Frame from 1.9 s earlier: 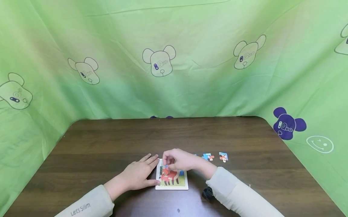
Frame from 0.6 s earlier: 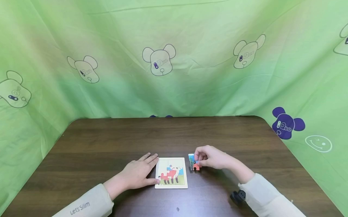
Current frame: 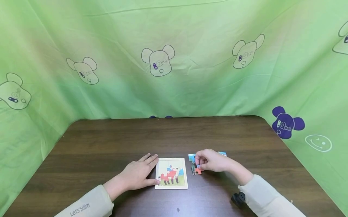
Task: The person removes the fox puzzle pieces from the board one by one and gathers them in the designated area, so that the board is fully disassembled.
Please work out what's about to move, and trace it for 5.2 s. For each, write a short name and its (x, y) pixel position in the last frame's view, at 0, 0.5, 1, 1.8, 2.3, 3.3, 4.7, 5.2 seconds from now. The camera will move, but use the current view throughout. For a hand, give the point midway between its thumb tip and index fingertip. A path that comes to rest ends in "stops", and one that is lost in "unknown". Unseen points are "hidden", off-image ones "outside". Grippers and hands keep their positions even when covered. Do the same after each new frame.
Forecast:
puzzle piece with red fox body and blue tab: (171, 173) (171, 173) (171, 173) (171, 173) (172, 173) (172, 171) (209, 167) (214, 169)
right hand: (208, 167) (209, 165) (199, 164) (183, 169) (183, 169) (182, 166) (218, 160) (222, 162)

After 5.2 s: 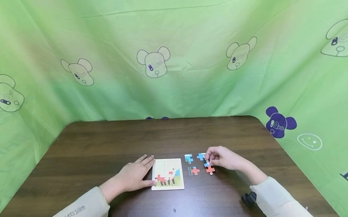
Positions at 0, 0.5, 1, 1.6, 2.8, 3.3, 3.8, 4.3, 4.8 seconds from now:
right hand: (217, 162) (217, 163) (218, 163) (216, 164) (184, 173) stops

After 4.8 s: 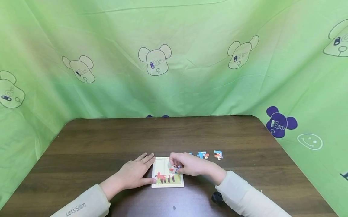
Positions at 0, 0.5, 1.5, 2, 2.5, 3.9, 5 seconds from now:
puzzle piece with white fox chest and blue sky: (176, 170) (178, 168) (202, 163) (216, 164) (223, 165) stops
right hand: (185, 169) (187, 167) (210, 164) (223, 164) (230, 164) (223, 161) (179, 168)

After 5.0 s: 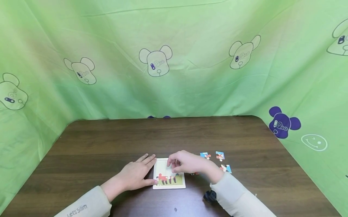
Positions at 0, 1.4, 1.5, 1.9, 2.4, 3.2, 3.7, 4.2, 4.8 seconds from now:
green corner puzzle piece with red fox rump: (161, 180) (161, 180) (161, 180) (161, 179) (161, 179) (167, 178) (179, 176) (190, 177) (197, 181)
right hand: (180, 170) (172, 178) (172, 178) (172, 176) (171, 175) (178, 173) (189, 171) (201, 172) (207, 177)

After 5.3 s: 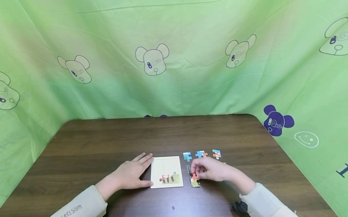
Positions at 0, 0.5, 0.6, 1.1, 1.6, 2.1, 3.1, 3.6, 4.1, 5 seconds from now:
green edge puzzle piece with fox legs: (166, 179) (166, 179) (166, 179) (166, 179) (166, 179) (166, 179) (166, 178) (173, 176) (181, 175) (204, 177)
right hand: (205, 176) (205, 173) (204, 173) (188, 171) (179, 177) (180, 177) (179, 174) (186, 173) (194, 172) (216, 173)

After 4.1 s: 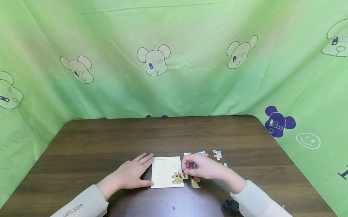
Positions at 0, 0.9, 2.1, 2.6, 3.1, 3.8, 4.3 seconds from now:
green edge puzzle piece with fox legs: (182, 175) (205, 177) (212, 183) stops
right hand: (195, 172) (217, 173) (223, 177) (215, 171) (198, 170) (185, 174) (185, 177)

